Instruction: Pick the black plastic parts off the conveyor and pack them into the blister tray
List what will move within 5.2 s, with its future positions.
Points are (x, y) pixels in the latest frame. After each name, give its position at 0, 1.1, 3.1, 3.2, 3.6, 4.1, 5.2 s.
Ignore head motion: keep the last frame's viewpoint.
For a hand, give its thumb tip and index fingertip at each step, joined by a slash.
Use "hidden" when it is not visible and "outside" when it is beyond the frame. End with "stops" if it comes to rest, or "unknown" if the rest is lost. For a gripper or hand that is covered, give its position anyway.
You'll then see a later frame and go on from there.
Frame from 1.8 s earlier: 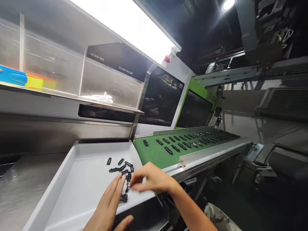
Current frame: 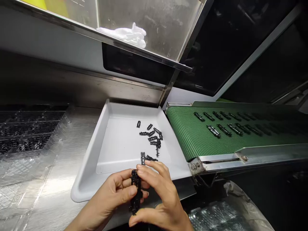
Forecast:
first stack of black plastic parts: (136, 191) outside hidden (131, 135) (160, 121) (148, 139) (163, 131)
left hand: (139, 187)/(147, 172) (74, 229)/(95, 217) unknown
right hand: outside/(139, 172) (127, 184)/(119, 178) (197, 110)/(196, 110) (198, 106)/(193, 108) (176, 130)/(166, 120) unknown

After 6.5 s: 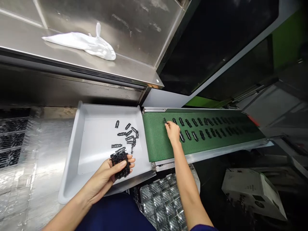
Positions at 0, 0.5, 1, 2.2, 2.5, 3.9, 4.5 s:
first stack of black plastic parts: (120, 164) (111, 173) (106, 182) (112, 186) (108, 191) outside outside
left hand: (129, 160)/(131, 156) (118, 169)/(120, 164) (113, 181)/(120, 170) (121, 184)/(125, 173) (115, 192)/(125, 180) outside unknown
right hand: (165, 120)/(164, 121) (114, 191)/(115, 167) (105, 217)/(112, 164) (120, 214)/(125, 166) (123, 224)/(141, 166) unknown

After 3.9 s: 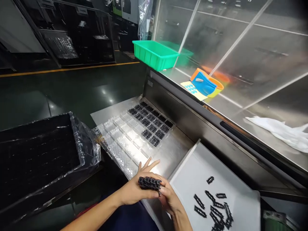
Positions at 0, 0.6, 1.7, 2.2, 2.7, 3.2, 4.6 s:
first stack of black plastic parts: (150, 184) (139, 127) (141, 125) stops
second stack of black plastic parts: hidden hidden hidden (202, 167) (208, 180) (219, 201) outside
left hand: (161, 196)/(164, 182) (122, 126)/(122, 123) unknown
right hand: (159, 190)/(146, 177) (136, 129)/(139, 125) (204, 163)/(206, 164) (202, 172)/(203, 173) (231, 185)/(230, 186) (212, 208)/(216, 209) outside

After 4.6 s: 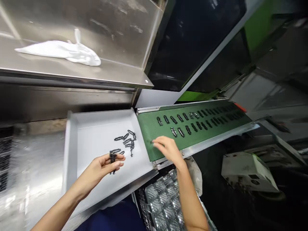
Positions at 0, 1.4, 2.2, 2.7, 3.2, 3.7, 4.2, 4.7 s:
second stack of black plastic parts: (113, 161) (98, 174) (60, 201) (56, 212) (115, 166) (94, 168) (25, 208) (41, 215)
left hand: (122, 163)/(124, 159) (102, 170)/(109, 164) (62, 200)/(77, 188) (58, 207)/(78, 190) (120, 162)/(123, 160) (103, 161)/(107, 160) (40, 198)/(57, 183) (50, 207)/(67, 194)
right hand: (155, 144)/(151, 144) (147, 122)/(148, 119) (65, 222)/(67, 199) outside/(63, 183) (134, 148)/(135, 136) (159, 122)/(160, 122) (91, 164)/(94, 151) outside/(48, 201)

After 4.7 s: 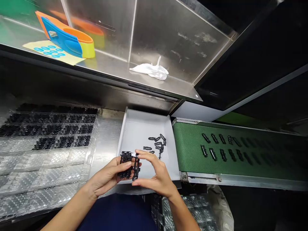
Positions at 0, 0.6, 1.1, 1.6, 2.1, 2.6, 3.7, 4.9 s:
second stack of black plastic parts: (127, 165) (180, 154) (160, 152) (108, 177) (125, 178) (180, 162) (80, 176) outside
left hand: (134, 163)/(136, 160) (162, 161)/(161, 160) (154, 156)/(154, 153) (128, 170)/(131, 166) (135, 170)/(139, 165) (164, 165)/(163, 162) (115, 167)/(119, 163) (27, 184)/(27, 171)
right hand: (131, 185)/(135, 158) (189, 149)/(189, 144) (168, 157)/(165, 155) (127, 178)/(127, 155) (134, 191)/(140, 149) (214, 146)/(208, 144) (113, 190)/(117, 153) (25, 178)/(36, 172)

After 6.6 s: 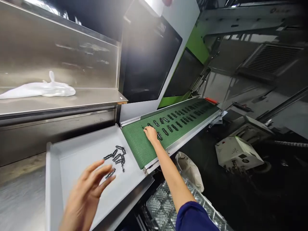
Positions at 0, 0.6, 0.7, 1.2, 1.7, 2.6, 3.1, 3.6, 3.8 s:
third stack of black plastic parts: hidden (119, 163) (111, 169) outside outside (108, 180) (74, 224) outside (69, 222)
left hand: (95, 173)/(99, 162) (116, 159)/(120, 150) (108, 164)/(111, 154) outside/(28, 214) outside (116, 175)/(119, 171) (79, 222)/(92, 207) outside/(76, 216) (76, 214)/(86, 207)
right hand: (141, 130)/(142, 130) (149, 122)/(150, 123) (145, 124)/(145, 125) outside outside (151, 141)/(150, 142) outside/(77, 195) outside/(50, 205) outside/(72, 185)

